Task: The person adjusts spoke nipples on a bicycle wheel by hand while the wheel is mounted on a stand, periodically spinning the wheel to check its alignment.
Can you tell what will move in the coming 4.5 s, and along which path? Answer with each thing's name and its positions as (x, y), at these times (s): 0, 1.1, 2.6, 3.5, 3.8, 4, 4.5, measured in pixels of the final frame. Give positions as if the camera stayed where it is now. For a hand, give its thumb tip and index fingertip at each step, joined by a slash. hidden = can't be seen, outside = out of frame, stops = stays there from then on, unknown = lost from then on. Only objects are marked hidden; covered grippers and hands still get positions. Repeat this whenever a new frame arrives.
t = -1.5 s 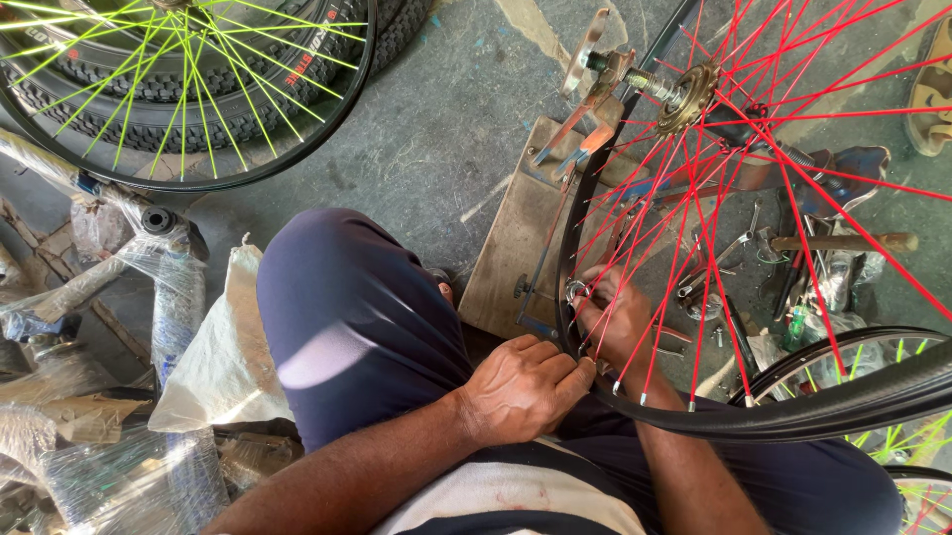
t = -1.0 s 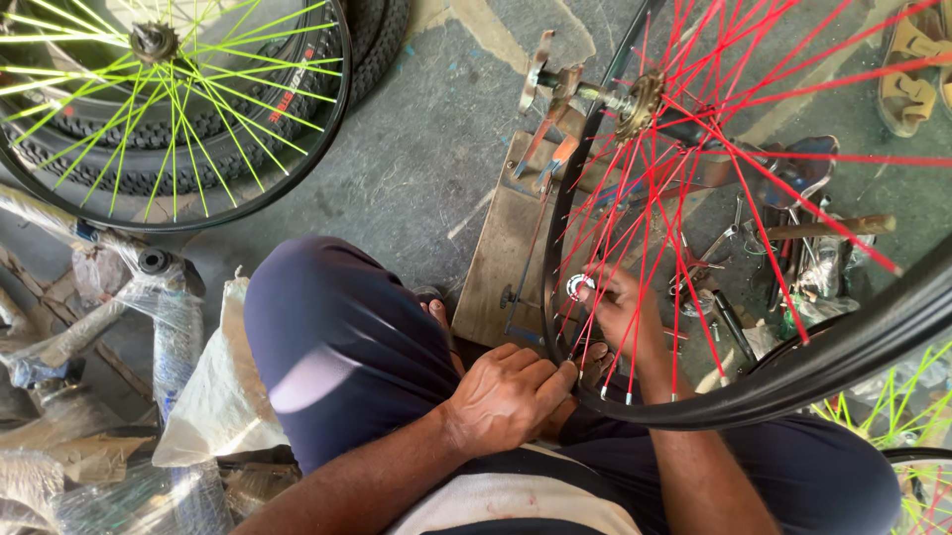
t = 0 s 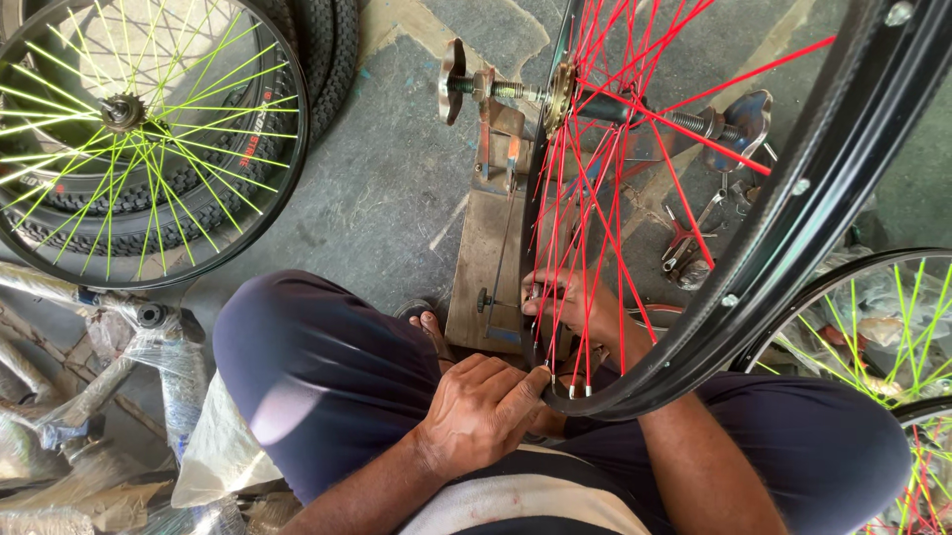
black bicycle wheel with red spokes: (599, 107) (650, 85) (864, 37) (886, 240) (886, 240) (886, 240) outside
small round metal spoke wrench: (538, 290) (587, 258) hidden hidden hidden hidden hidden
metal truing stand screw knob: (744, 126) (744, 126) (744, 126) (744, 126) (744, 126) (692, 173) (717, 156)
left hand: (537, 407)/(545, 370) (529, 390)/(533, 348) (520, 384)/(525, 357) (483, 259)/(482, 259) (481, 214)/(475, 217) (483, 163)/(477, 164) (557, 194)/(587, 136)
right hand: (524, 310)/(523, 288) (568, 270)/(585, 244) (564, 287)/(554, 289) (550, 279)/(554, 263) (594, 212)/(606, 192) (606, 170)/(607, 139) (628, 157)/(623, 133)

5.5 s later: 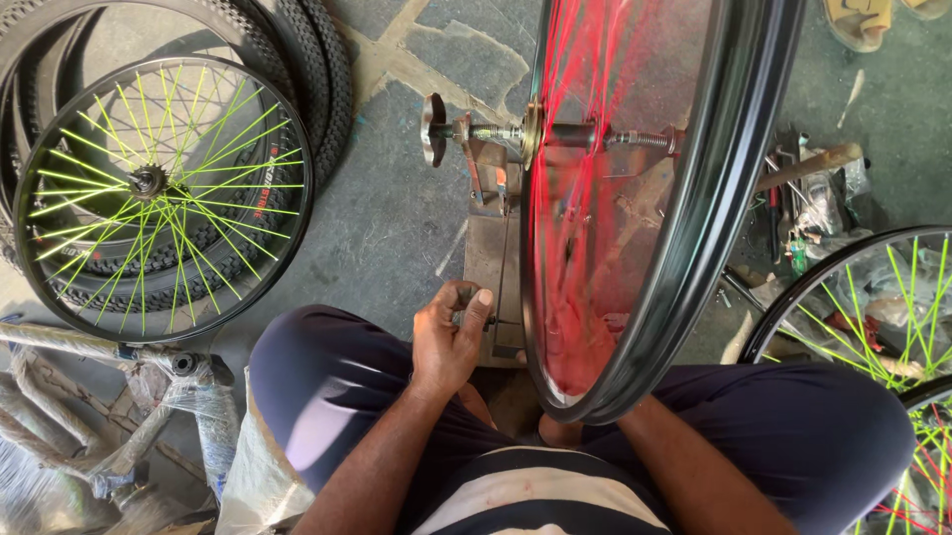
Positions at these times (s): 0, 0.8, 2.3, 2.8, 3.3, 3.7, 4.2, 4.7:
black bicycle wheel with red spokes: (580, 135) (585, 128) (566, 175) stops
left hand: (489, 294)/(486, 298) (491, 292)/(488, 296) (487, 239)/(478, 238) (491, 203)/(476, 201) (490, 144)/(462, 137) (452, 146)/(424, 147) stops
right hand: (538, 345)/(548, 300) (535, 341)/(545, 300) (568, 191)/(584, 171) (597, 147)/(626, 118) (575, 160)/(595, 150) (579, 178)/(604, 163) (565, 176)/(595, 160) (565, 162)/(587, 160)

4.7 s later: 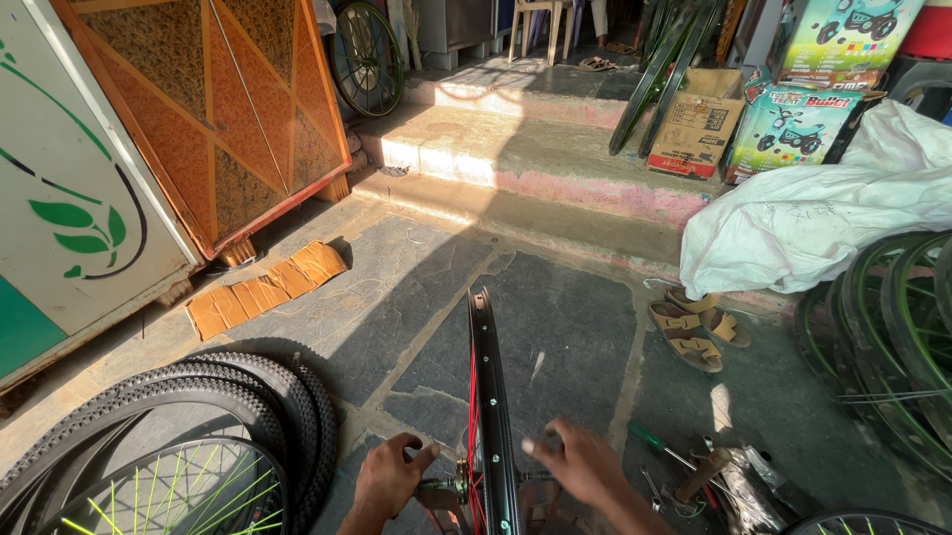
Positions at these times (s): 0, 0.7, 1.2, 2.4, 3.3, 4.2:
metal truing stand screw knob: hidden (569, 481) (576, 481) (593, 478) stops
right hand: (532, 450)/(555, 444) (537, 483)/(564, 443) (539, 477)/(563, 433) (595, 487)/(579, 446) (602, 489)/(584, 449) (612, 479)/(593, 435)

